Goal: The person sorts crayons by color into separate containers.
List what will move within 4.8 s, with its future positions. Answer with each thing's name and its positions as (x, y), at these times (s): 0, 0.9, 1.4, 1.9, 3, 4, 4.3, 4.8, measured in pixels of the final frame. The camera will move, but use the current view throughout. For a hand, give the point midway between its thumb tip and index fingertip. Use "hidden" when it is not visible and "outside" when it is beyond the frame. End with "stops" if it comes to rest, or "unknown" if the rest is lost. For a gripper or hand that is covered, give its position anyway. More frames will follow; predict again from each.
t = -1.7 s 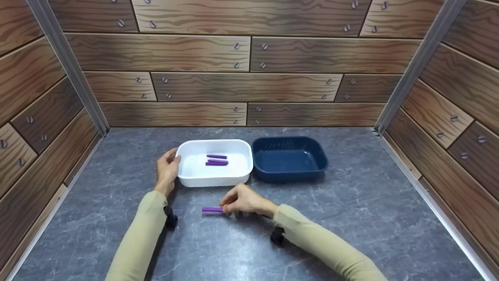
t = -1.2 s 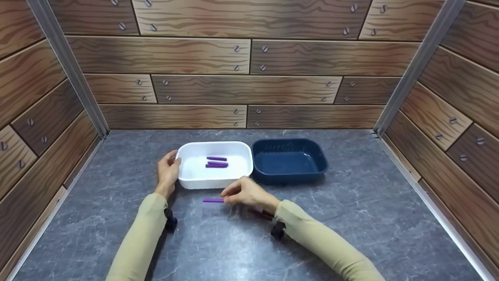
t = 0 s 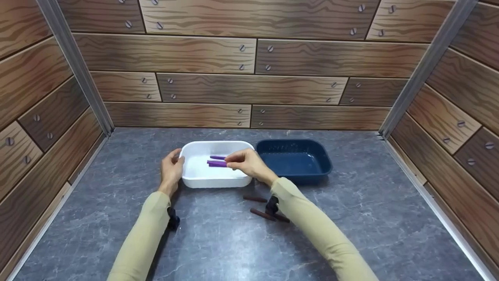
purple crayon: (218, 162) (218, 157) (217, 160) (220, 176) hidden hidden hidden hidden
left hand: (190, 157) (191, 156) (190, 157) (191, 157) (192, 156) (202, 153) (215, 156) (238, 169)
right hand: (233, 167) (233, 159) (232, 160) (232, 158) (243, 156) (266, 159) (286, 155) (319, 148)

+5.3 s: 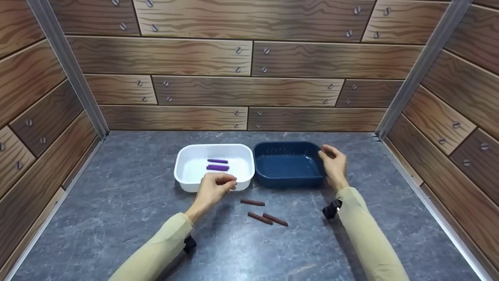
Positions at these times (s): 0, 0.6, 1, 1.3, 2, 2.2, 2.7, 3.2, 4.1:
brown crayon: (253, 202) (253, 202) (253, 203) (253, 203) (253, 202) (253, 200) (255, 197) (260, 196) (265, 179)
left hand: (244, 184) (253, 198) (252, 201) (253, 205) (253, 205) (253, 204) (254, 201) (259, 200) (264, 185)

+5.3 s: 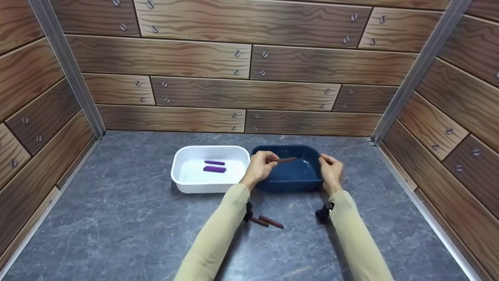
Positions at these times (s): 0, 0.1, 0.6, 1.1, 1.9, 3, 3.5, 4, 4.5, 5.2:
brown crayon: (285, 160) (285, 160) (286, 158) (286, 158) (280, 170) stops
left hand: (284, 165) (285, 164) (285, 162) (285, 161) (284, 161) (285, 160) (269, 162) (263, 171) (260, 178) (260, 195)

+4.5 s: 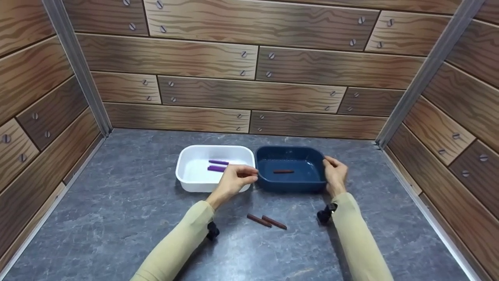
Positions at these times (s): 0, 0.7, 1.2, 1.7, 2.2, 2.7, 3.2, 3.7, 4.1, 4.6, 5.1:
brown crayon: (260, 221) (260, 221) (260, 221) (260, 221) (260, 221) (260, 220) (260, 219) (259, 219) (262, 217) (263, 209) (267, 197)
left hand: (265, 178) (264, 195) (262, 204) (259, 217) (259, 219) (258, 219) (259, 218) (258, 218) (259, 216) (261, 211) (264, 201)

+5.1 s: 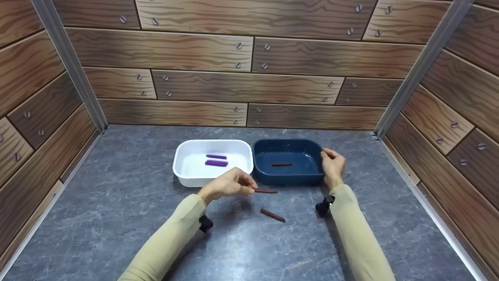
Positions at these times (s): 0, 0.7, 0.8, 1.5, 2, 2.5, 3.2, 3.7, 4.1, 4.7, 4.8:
brown crayon: (264, 190) (268, 172) (268, 170) (273, 160) (279, 152) (282, 148) (283, 148) (283, 148) (282, 147) (283, 147) (278, 156)
left hand: (262, 195) (266, 177) (267, 175) (271, 166) (277, 158) (282, 153) stops

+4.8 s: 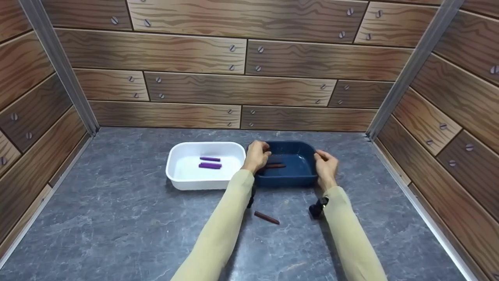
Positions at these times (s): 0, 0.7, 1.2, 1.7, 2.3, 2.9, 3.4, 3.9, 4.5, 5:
left hand: (276, 153) (279, 154) (284, 157) (281, 167) (274, 186) (270, 206) (267, 214) (266, 216) (267, 215) (271, 212)

